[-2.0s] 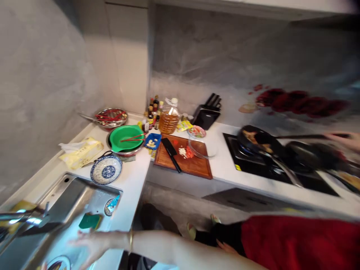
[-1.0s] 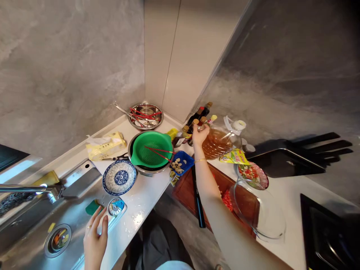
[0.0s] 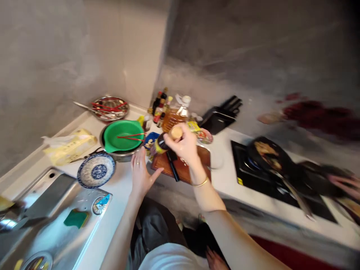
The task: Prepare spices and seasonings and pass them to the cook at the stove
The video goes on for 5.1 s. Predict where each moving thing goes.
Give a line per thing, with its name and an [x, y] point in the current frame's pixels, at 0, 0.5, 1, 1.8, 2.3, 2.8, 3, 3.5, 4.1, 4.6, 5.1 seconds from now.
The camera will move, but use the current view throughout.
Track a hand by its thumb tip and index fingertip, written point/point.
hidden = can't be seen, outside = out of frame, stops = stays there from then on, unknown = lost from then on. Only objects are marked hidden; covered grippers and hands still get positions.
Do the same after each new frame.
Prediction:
dark sauce bottle with yellow label: [164, 142] outside outside outside outside outside outside outside outside outside outside
left hand: [162, 167]/[145, 148] [186, 243]/[183, 225] [225, 269]/[224, 248] outside/[236, 247] outside/[223, 260] outside outside outside outside outside outside
right hand: [164, 135]/[171, 134] [207, 248]/[206, 225] outside outside outside outside outside outside outside outside outside

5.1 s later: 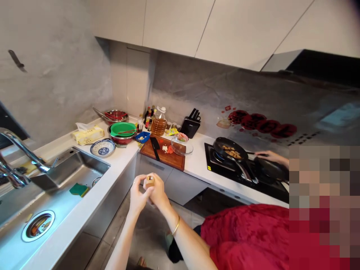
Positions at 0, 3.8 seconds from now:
left hand: [152, 183]/[148, 177] [12, 183]/[26, 176]
right hand: [147, 181]/[146, 184] outside

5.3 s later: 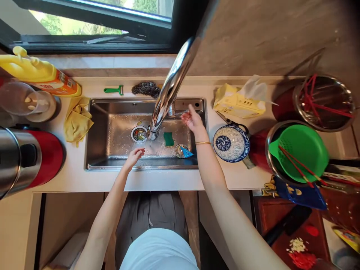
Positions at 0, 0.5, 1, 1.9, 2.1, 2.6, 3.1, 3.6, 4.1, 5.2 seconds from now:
round slotted metal drain cover: [181, 151] [178, 151] [166, 149] [148, 145] [152, 145] [181, 138] stops
blue wrapper scrap: [186, 153] [181, 152] [163, 144] [120, 124] [120, 124] [120, 124] [131, 128] [136, 131] [139, 133] [138, 135]
left hand: [143, 150]/[145, 149] [139, 158]/[140, 157] [140, 148]/[138, 145] [143, 140]/[145, 137] [141, 140]/[144, 138] [141, 141]/[142, 135] [137, 137]/[139, 134] [128, 139]/[130, 135] [126, 145]/[128, 141] [116, 155]/[119, 149]
right hand: [185, 109]/[183, 116] [178, 148]/[180, 147] unknown

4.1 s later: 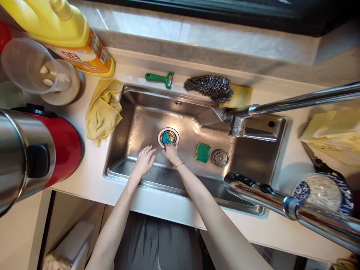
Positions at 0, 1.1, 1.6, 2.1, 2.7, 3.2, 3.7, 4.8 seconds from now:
blue wrapper scrap: [166, 137] [170, 146] [137, 160] hidden hidden hidden hidden hidden
metal sink strainer basket: [168, 138] [172, 146] [136, 170] outside [48, 262] [49, 260] outside [144, 167]
left hand: [154, 156]/[156, 150] [145, 175]/[149, 167] [89, 246]/[91, 235] outside outside outside outside outside/[58, 253]
right hand: [164, 148]/[164, 146] [172, 157]/[170, 159] [141, 179]/[140, 173] outside [47, 253]/[50, 249] [48, 251]/[51, 249] [32, 268]/[39, 263] [147, 173]/[148, 171]

